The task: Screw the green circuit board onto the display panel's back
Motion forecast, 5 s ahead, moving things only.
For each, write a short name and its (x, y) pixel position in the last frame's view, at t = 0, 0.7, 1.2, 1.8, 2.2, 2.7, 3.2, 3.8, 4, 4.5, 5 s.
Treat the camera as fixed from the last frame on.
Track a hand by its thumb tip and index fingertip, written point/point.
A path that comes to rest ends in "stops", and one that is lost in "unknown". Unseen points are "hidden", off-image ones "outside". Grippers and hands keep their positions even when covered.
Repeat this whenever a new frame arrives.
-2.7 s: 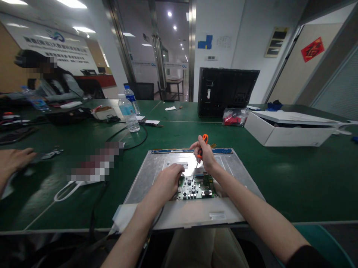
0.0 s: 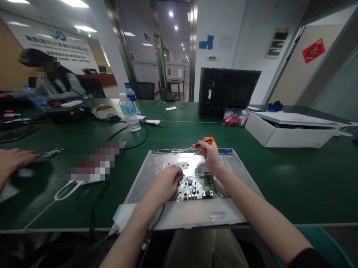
orange and black screwdriver: (199, 144) (194, 145) (190, 149) (187, 152) stops
right hand: (198, 139)/(204, 139) (193, 143)/(201, 129) (188, 147)/(195, 133) (183, 153)/(190, 136) (179, 158)/(188, 137) (183, 157)/(185, 137) (178, 159)/(184, 137) (179, 157)/(184, 136) (181, 157)/(183, 136) (179, 157)/(182, 136) (183, 157)/(185, 136)

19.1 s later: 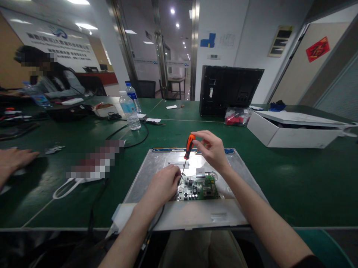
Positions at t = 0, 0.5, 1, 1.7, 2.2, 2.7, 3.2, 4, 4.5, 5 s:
right hand: (194, 141)/(191, 137) (188, 143)/(193, 136) (183, 152)/(183, 137) stops

